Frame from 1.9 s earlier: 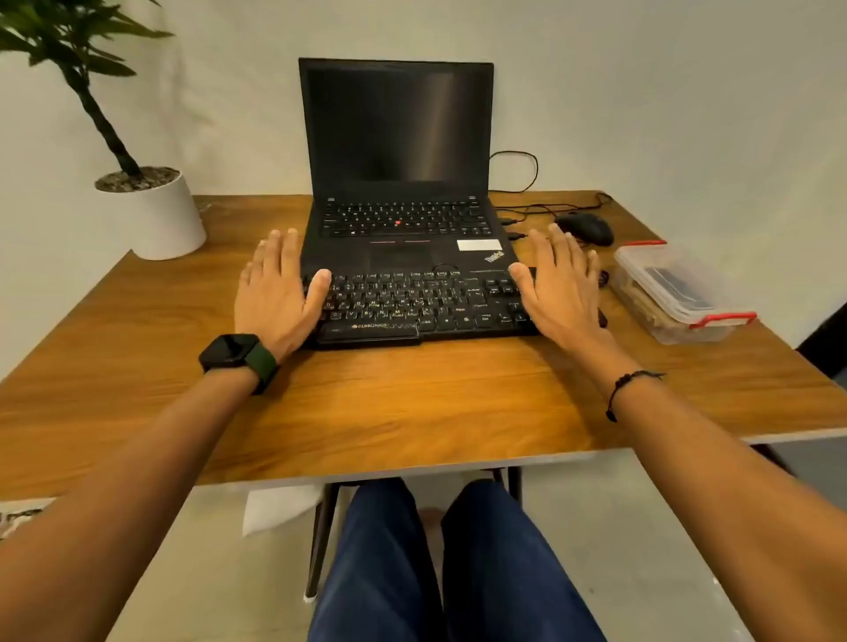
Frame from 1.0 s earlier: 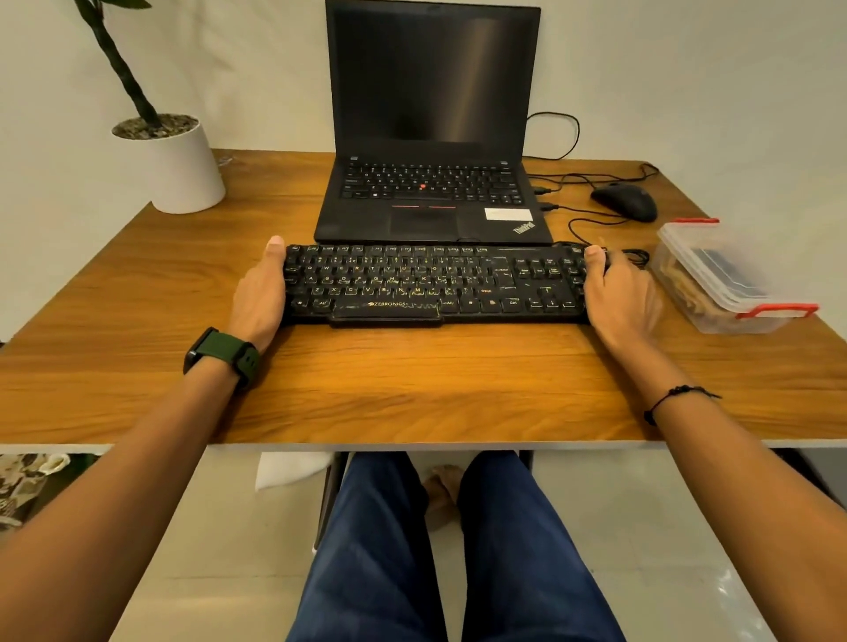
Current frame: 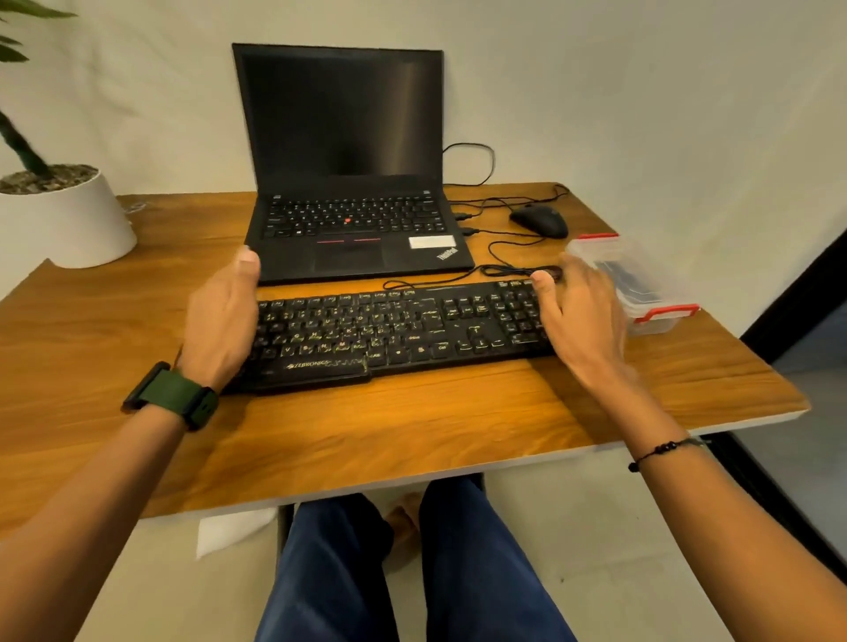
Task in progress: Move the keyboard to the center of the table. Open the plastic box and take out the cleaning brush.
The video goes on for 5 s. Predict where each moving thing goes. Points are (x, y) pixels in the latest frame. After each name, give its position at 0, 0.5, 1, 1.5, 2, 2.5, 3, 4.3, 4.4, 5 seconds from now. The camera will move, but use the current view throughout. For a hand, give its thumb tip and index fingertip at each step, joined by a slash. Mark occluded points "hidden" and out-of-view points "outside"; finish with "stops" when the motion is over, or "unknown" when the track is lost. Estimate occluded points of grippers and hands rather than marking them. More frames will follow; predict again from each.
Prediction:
clear plastic box with red latches: (638, 291) (638, 291) (627, 288) (630, 292) (619, 286) (614, 291) (609, 292) (626, 291) stops
clear plastic lid: (634, 274) (634, 274) (634, 274) (634, 274) (634, 274) (634, 274) (634, 274) (721, 259) (743, 261) (703, 299)
left hand: (247, 244)/(262, 296) (631, 301)/(624, 267) (643, 306)/(648, 290) (638, 305)/(641, 293) (639, 300)/(638, 293) (640, 302)/(639, 293) (637, 304)/(651, 280) (633, 308)/(633, 294) stops
right hand: (537, 268)/(559, 251) (667, 300)/(677, 271) (661, 318)/(664, 305) (658, 337)/(660, 321) (658, 257)/(655, 261) (598, 229)/(606, 242) (587, 218)/(606, 238) (774, 224)/(719, 240) (753, 253)/(726, 252) (713, 290)/(702, 277)

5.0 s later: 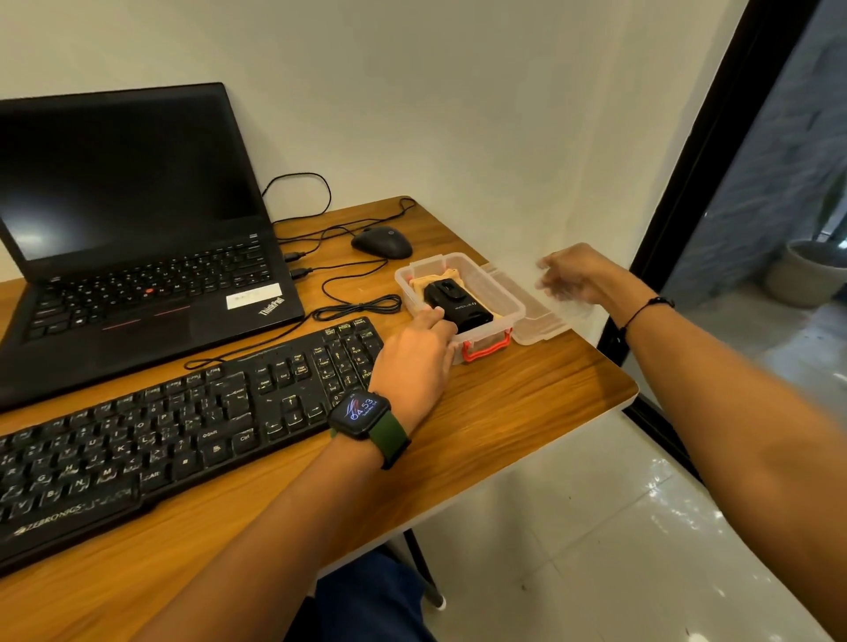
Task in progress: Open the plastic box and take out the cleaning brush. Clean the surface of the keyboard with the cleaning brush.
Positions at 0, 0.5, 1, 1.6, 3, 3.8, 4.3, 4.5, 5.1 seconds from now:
clear plastic box with red latches: (459, 307) (459, 309) (459, 312) (439, 299) stops
black cleaning brush: (457, 303) (457, 303) (445, 305) (377, 277) (55, 464) outside outside outside outside
left hand: (454, 333)/(458, 319) (450, 334)/(451, 319) (452, 331)/(444, 317) (388, 282)/(387, 278) (79, 424)/(111, 409) outside outside stops
right hand: (548, 284)/(539, 271) (541, 250)/(540, 229) (429, 311)/(434, 295) (371, 311)/(387, 241) (94, 410)/(88, 426) outside outside outside outside

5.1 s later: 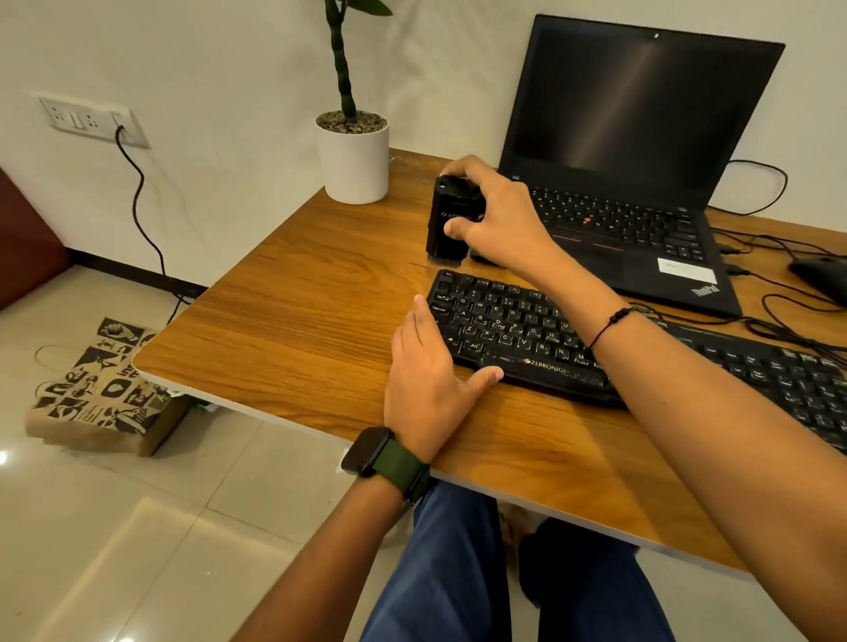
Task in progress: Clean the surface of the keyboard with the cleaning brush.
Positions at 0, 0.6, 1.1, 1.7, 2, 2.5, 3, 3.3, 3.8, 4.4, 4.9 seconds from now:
black cleaning brush: (451, 221) (472, 236) (463, 235) (478, 241) (467, 233) (500, 237) (474, 236) (490, 243) (533, 248) (490, 240) (544, 240)
right hand: (445, 226)/(440, 179) (468, 232)/(449, 190) (458, 235)/(448, 189) (471, 239)/(456, 197) (463, 231)/(453, 183) (497, 234)/(485, 186) (468, 234)/(460, 188) (486, 239)/(478, 194) (529, 242)/(513, 197) (487, 237)/(477, 189) (539, 239)/(526, 193)

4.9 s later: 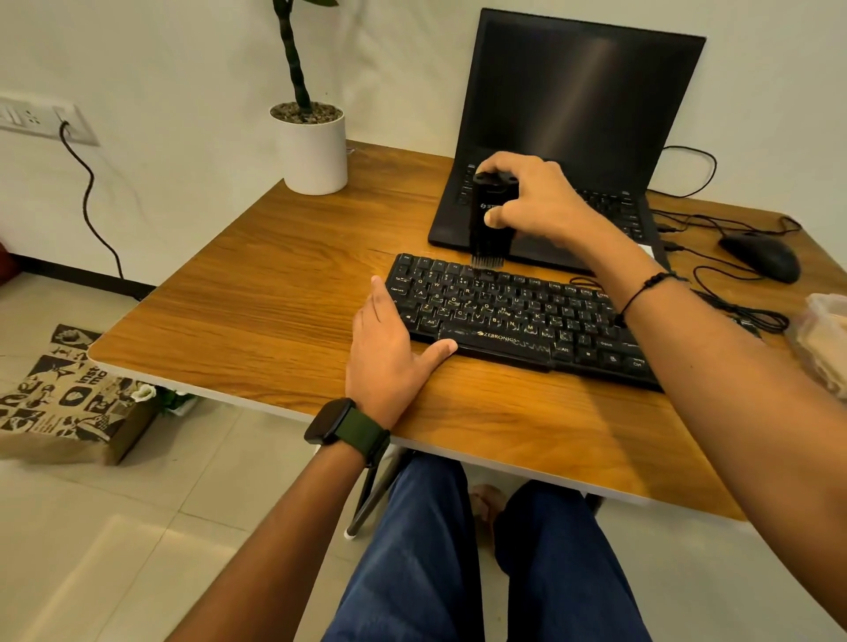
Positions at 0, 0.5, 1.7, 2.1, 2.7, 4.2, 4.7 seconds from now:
black cleaning brush: (492, 220) (448, 216) (497, 232) (519, 237) (509, 234) (547, 242) (561, 244)
left hand: (456, 337)/(374, 266) (455, 338)/(373, 267) (491, 346)/(398, 264) (495, 349)/(399, 268) (491, 351)/(401, 269) (495, 351)/(400, 269) (501, 353)/(396, 272)
right hand: (487, 219)/(473, 175) (446, 212)/(436, 170) (492, 228)/(484, 184) (515, 231)/(500, 188) (507, 230)/(495, 187) (546, 243)/(534, 201) (558, 244)/(548, 203)

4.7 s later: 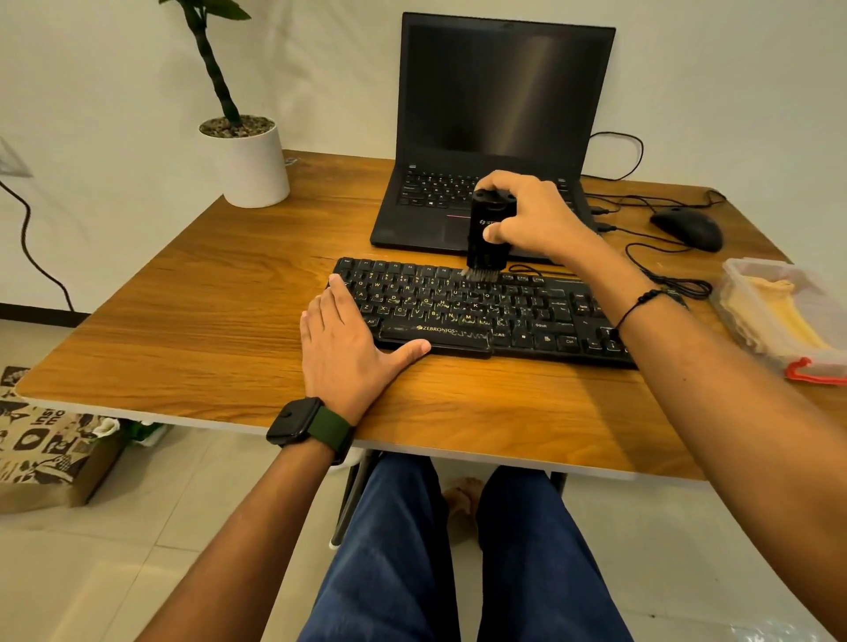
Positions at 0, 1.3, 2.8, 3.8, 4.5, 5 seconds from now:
black cleaning brush: (490, 234) (534, 240) (553, 227) (506, 232) (476, 215) (454, 213)
right hand: (486, 234)/(473, 196) (530, 238)/(515, 197) (553, 226)/(544, 185) (505, 229)/(496, 189) (474, 212)/(467, 173) (451, 209)/(441, 171)

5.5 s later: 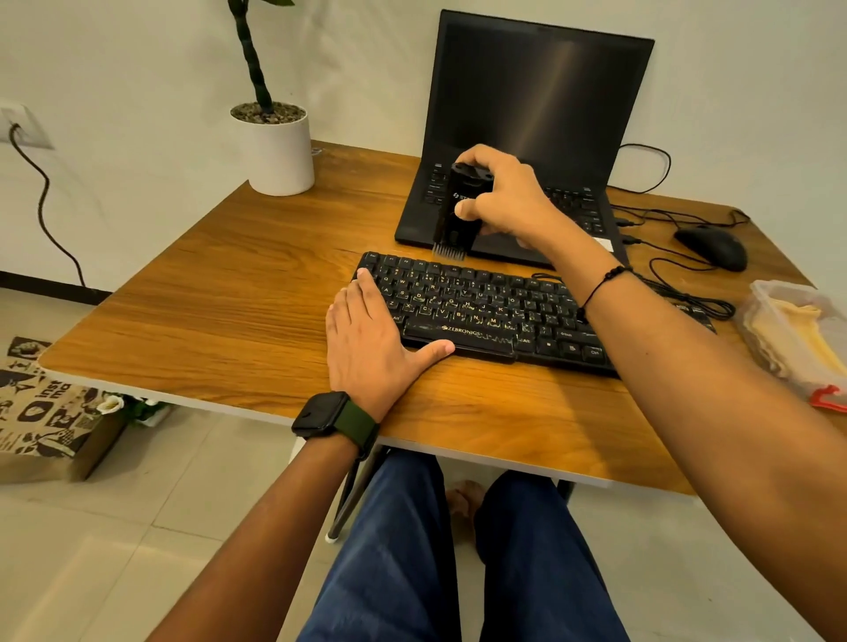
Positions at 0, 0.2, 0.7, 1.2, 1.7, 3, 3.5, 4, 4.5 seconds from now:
black cleaning brush: (461, 212) (442, 220) (418, 213) (390, 212) (374, 216) (366, 230) (375, 235) (399, 216) (401, 223)
left hand: (453, 343)/(360, 264) (452, 342)/(359, 265) (453, 340)/(359, 264) (449, 338)/(353, 265) (433, 333)/(335, 271) (427, 332)/(327, 272) (422, 331)/(330, 273) (420, 326)/(329, 269) (414, 311)/(338, 268)
right hand: (459, 207)/(451, 168) (438, 217)/(431, 178) (413, 210)/(407, 170) (386, 208)/(379, 163) (370, 210)/(361, 165) (361, 227)/(350, 184) (371, 232)/(359, 190) (390, 212)/(387, 169) (395, 231)/(377, 174)

